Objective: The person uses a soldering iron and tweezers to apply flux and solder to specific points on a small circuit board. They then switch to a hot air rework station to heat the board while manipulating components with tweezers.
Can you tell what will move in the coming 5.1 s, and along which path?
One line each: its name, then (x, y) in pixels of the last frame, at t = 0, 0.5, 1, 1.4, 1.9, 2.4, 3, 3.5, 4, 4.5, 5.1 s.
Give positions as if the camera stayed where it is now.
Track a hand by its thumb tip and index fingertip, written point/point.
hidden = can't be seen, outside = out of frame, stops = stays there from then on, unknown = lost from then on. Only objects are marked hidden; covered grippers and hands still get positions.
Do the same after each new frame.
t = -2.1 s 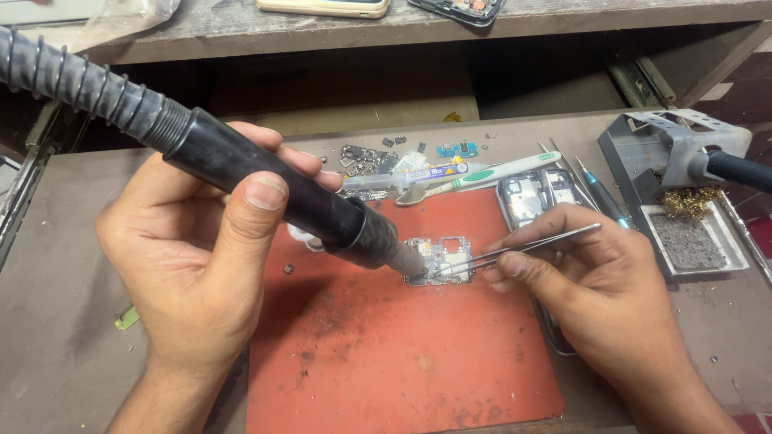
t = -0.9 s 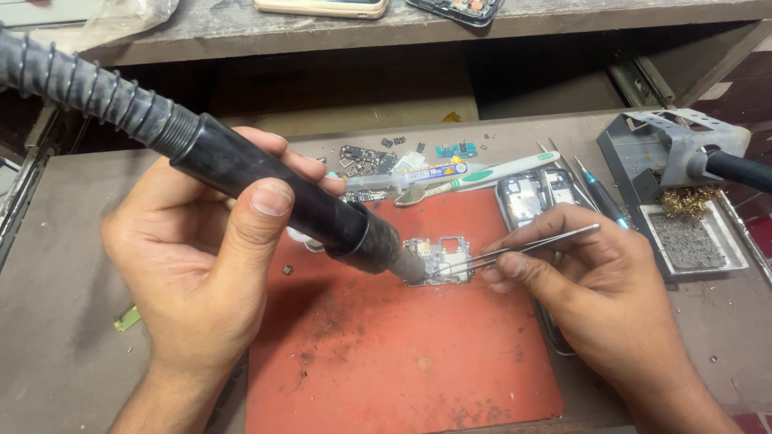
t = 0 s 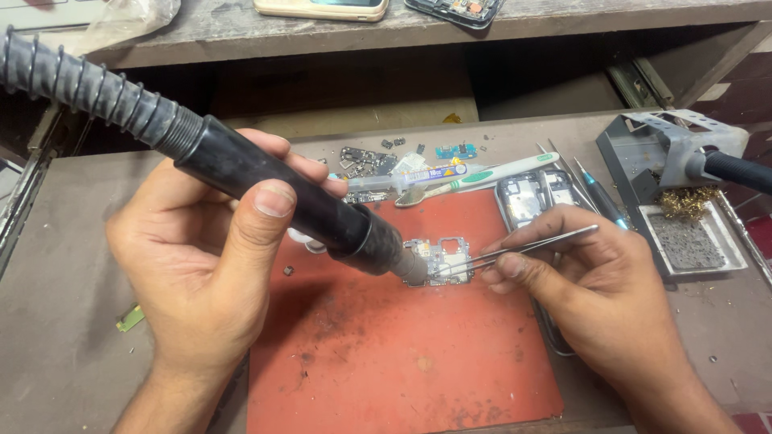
black hot air gun: (264, 178) (263, 178) (259, 177) (265, 178) (263, 178) (262, 176) (260, 175) (252, 171) stops
metal tweezers: (514, 250) (515, 250) (515, 250) (515, 250) (515, 249) (515, 249) (516, 249) (520, 245) (578, 231) (587, 245) (592, 248)
left hand: (281, 187)/(279, 160) (281, 186)/(279, 159) (279, 184)/(277, 158) (282, 186)/(280, 160) (281, 184)/(279, 158) (280, 185)/(279, 158) (279, 182)/(278, 156) (269, 177)/(266, 151) (268, 176)/(268, 149) (267, 176)/(267, 150) (262, 174)/(262, 147)
right hand: (509, 260)/(508, 246) (508, 259)/(508, 246) (508, 258)/(508, 246) (509, 259)/(508, 247) (508, 260)/(507, 246) (509, 259)/(508, 245) (509, 258)/(508, 246) (514, 253)/(513, 242) (569, 237)/(570, 222) (574, 252)/(575, 235) (571, 256)/(575, 236)

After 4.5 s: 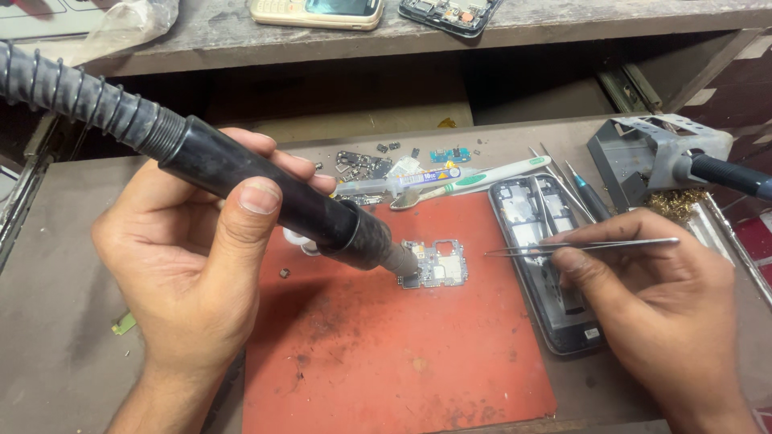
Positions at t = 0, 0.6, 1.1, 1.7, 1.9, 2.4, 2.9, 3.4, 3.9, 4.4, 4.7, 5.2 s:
black hot air gun: (251, 176) (246, 175) (236, 171) (248, 175) (248, 176) (251, 177) (250, 177) (251, 179) (255, 180) stops
metal tweezers: (579, 247) (583, 251) (520, 247) (524, 247) (520, 249) (515, 252) stops
left hand: (266, 182)/(266, 156) (262, 179)/(261, 154) (252, 174)/(253, 152) (263, 179)/(265, 154) (264, 180)/(265, 154) (266, 181)/(267, 156) (266, 181)/(266, 157) (267, 182)/(266, 157) (272, 184)/(270, 159) stops
right hand: (567, 254)/(567, 238) (563, 259)/(567, 239) (507, 261)/(509, 239) (510, 257)/(511, 239) (509, 260)/(510, 241) (505, 264)/(507, 246) stops

